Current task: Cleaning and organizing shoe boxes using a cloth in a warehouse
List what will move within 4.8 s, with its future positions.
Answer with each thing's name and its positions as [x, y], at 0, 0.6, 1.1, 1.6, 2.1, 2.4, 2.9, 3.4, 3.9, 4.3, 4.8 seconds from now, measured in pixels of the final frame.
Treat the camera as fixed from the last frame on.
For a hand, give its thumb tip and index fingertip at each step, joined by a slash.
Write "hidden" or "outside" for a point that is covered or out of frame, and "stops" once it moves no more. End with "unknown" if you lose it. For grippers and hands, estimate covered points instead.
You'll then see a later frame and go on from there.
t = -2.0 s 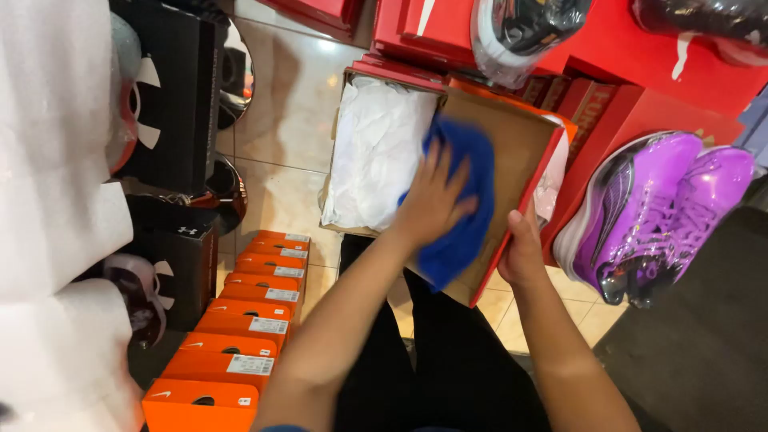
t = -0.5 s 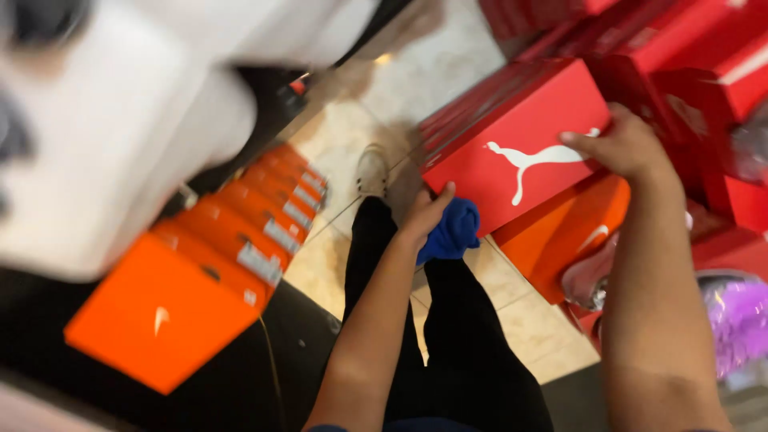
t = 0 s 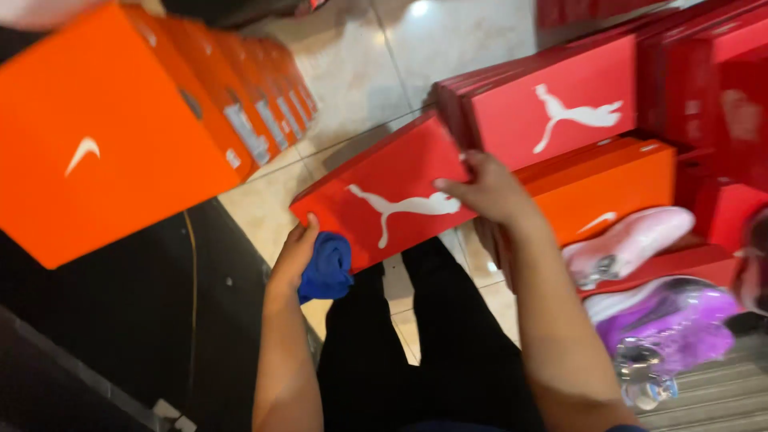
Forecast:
blue cleaning cloth: [326, 266] [240, 230] [229, 228] [243, 274] [231, 251] [231, 246] [234, 237] [242, 225] [247, 219] [251, 221] [234, 221]
red Puma shoe box: [386, 194] [248, 176] [238, 186] [267, 231] [269, 241] stops
left hand: [316, 211]/[317, 219] [224, 196]/[227, 202] [204, 200]/[198, 198] [228, 241]/[221, 243] [228, 217]/[213, 216] [232, 212]/[219, 215] [231, 206]/[225, 215] [230, 202]/[221, 197] [232, 198]/[224, 194] [240, 200]/[230, 195] [216, 194]/[188, 183]
right hand: [435, 188]/[457, 166] [304, 171]/[309, 145] [298, 174]/[297, 151] [313, 212]/[319, 202] [311, 189]/[330, 187] [313, 190]/[329, 189] [319, 184]/[328, 179] [319, 191]/[324, 176] [319, 189]/[323, 177] [336, 187]/[339, 177] [352, 181]/[356, 163]

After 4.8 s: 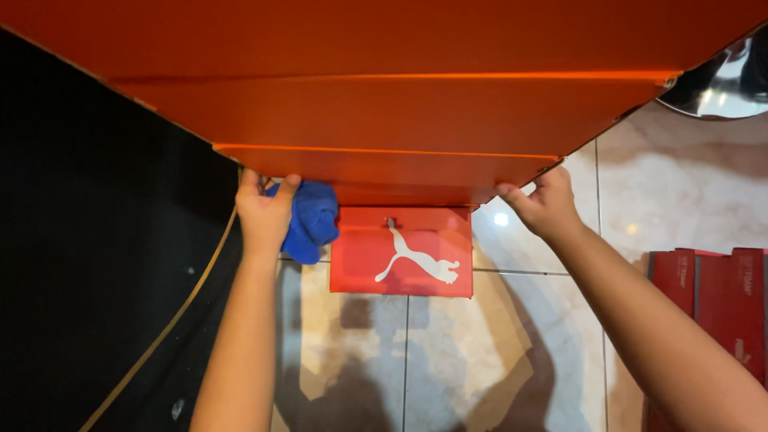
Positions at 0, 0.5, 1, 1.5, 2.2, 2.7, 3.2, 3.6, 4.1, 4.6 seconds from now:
blue cleaning cloth: [310, 220] [313, 211] [315, 212] [302, 225] [286, 295] [366, 291] [599, 333] [711, 347] outside outside
red Puma shoe box: [402, 251] [402, 251] [402, 251] [402, 251] [362, 243] [371, 212] stops
left hand: [304, 174]/[273, 151] [302, 171]/[270, 151] [306, 176]/[278, 162] [295, 189]/[234, 163] [306, 254]/[302, 250] [360, 259]/[360, 267] [556, 294]/[569, 307] [611, 276]/[607, 283] outside outside
right hand: [500, 191]/[506, 170] [507, 174]/[510, 162] [504, 175]/[504, 161] [482, 173]/[501, 132] [404, 240]/[423, 221] [418, 277]/[426, 248] [604, 358]/[624, 318] [725, 352]/[736, 336] outside outside

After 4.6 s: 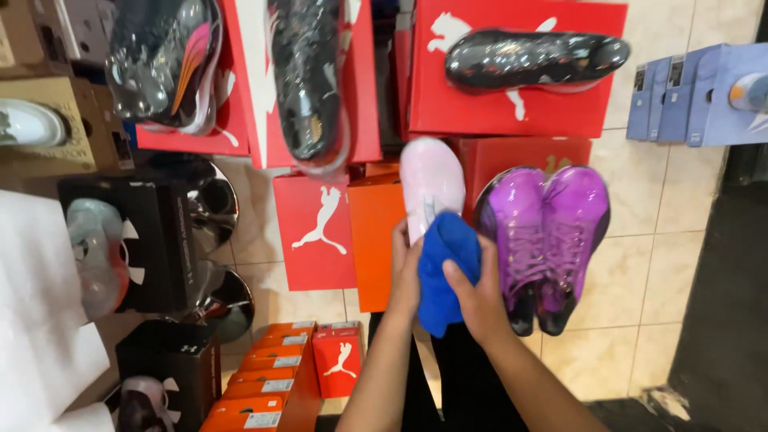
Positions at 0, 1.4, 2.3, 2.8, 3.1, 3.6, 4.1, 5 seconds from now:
blue cleaning cloth: [448, 270] [259, 262] [220, 296] [371, 258] [405, 284] [388, 295] [404, 207] [413, 212]
red Puma shoe box: [317, 230] [292, 247] [265, 303] [385, 285] [390, 283] [397, 272] [394, 275] [404, 276]
pale pink sneaker: [432, 198] [431, 101] stops
left hand: [425, 238]/[414, 215] [283, 292]/[285, 306] [265, 356]/[266, 343] [356, 328]/[346, 326] [351, 333]/[297, 336] [348, 272]/[335, 249] [368, 269]/[339, 251] [373, 266]/[348, 246]
right hand: [441, 261]/[463, 233] [254, 272]/[259, 234] [227, 305]/[217, 250] [368, 262]/[376, 218] [403, 322]/[418, 270] [398, 322]/[381, 285] [391, 197]/[408, 188] [391, 203]/[405, 198]

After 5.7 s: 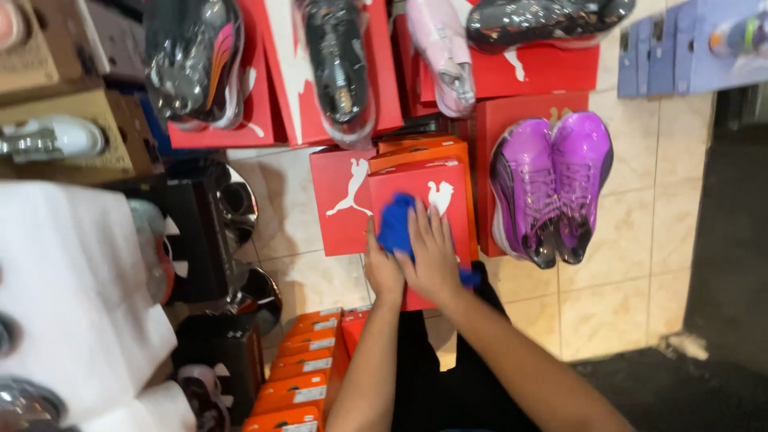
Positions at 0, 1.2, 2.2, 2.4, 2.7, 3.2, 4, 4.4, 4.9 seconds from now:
blue cleaning cloth: [406, 233] [464, 212] [469, 307] [436, 313] [405, 326] [405, 365] [377, 288] [375, 242] [371, 186]
red Puma shoe box: [420, 234] [418, 240] [420, 240] [422, 240] [423, 243] [429, 249] [424, 245] stops
left hand: [382, 248]/[369, 218] [387, 238]/[371, 228] [387, 238]/[372, 224] [391, 239]/[374, 225] [393, 238]/[376, 224] [395, 244]/[381, 230] [374, 284]/[382, 280] [369, 237]/[367, 226] [402, 183]/[392, 173]
right hand: [394, 249]/[409, 210] [454, 189]/[456, 201] [469, 287]/[460, 289] [440, 286]/[427, 287] [423, 295]/[407, 296] [414, 291]/[389, 293] [409, 263]/[447, 208] [400, 263]/[427, 209] [402, 262]/[428, 210]

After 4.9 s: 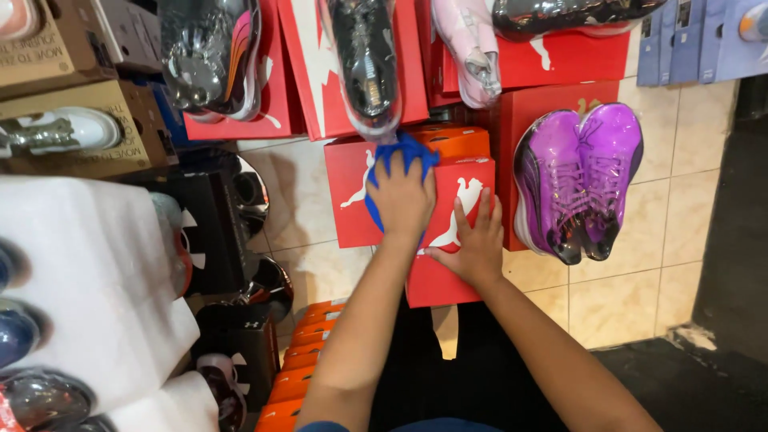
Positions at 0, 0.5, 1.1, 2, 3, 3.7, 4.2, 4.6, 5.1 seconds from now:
blue cleaning cloth: [398, 174] [432, 157] [395, 262] [538, 184] [547, 241] [534, 239] [569, 236] [529, 216] [412, 401]
red Puma shoe box: [446, 232] [447, 231] [450, 234] [508, 247] [516, 238] [515, 234] [513, 238] [514, 244] [448, 257]
left hand: [430, 170]/[419, 160] [461, 150]/[449, 146] [397, 252]/[397, 244] [560, 212]/[552, 183] [556, 267]/[550, 251] [540, 272]/[551, 259] [565, 268]/[571, 254] [523, 243]/[531, 226] [419, 365]/[400, 353]
right hand: [427, 250]/[455, 198] [429, 251]/[454, 204] [424, 251]/[457, 200] [568, 274]/[611, 197] [605, 273]/[616, 189] [620, 269]/[622, 189] [614, 272]/[622, 196] [600, 284]/[621, 199] [463, 219]/[456, 172]

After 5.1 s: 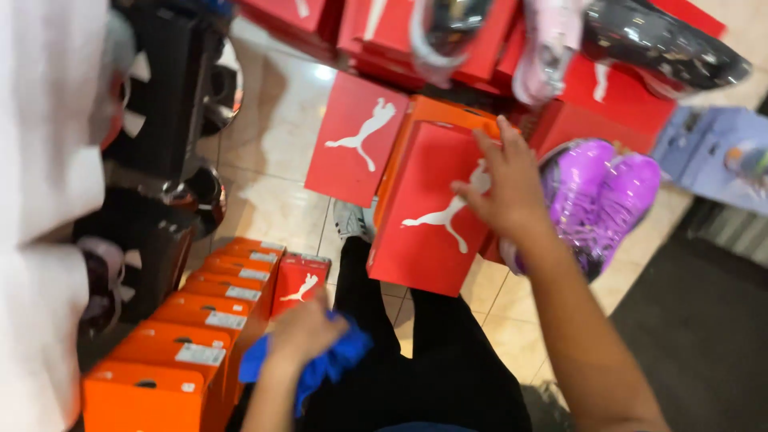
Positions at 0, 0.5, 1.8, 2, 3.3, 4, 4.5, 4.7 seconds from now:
blue cleaning cloth: [310, 358] [409, 340] [245, 380] [250, 385] [599, 370] outside [518, 377] [487, 334]
red Puma shoe box: [434, 206] [397, 259] [223, 340] [228, 342] [262, 402] stops
pair of purple sneakers: [590, 206] [590, 206] [590, 206] [590, 206] [590, 206] [552, 259] [483, 136] [390, 132]
left hand: [335, 323]/[320, 305] [379, 314]/[378, 302] [223, 372]/[228, 372] [229, 374]/[232, 374] [462, 367]/[447, 331] [481, 412]/[454, 337] outside outside
right hand: [459, 186]/[478, 132] [430, 221]/[433, 174] [244, 319]/[236, 303] [250, 325]/[246, 302] [600, 397]/[602, 371] outside unknown

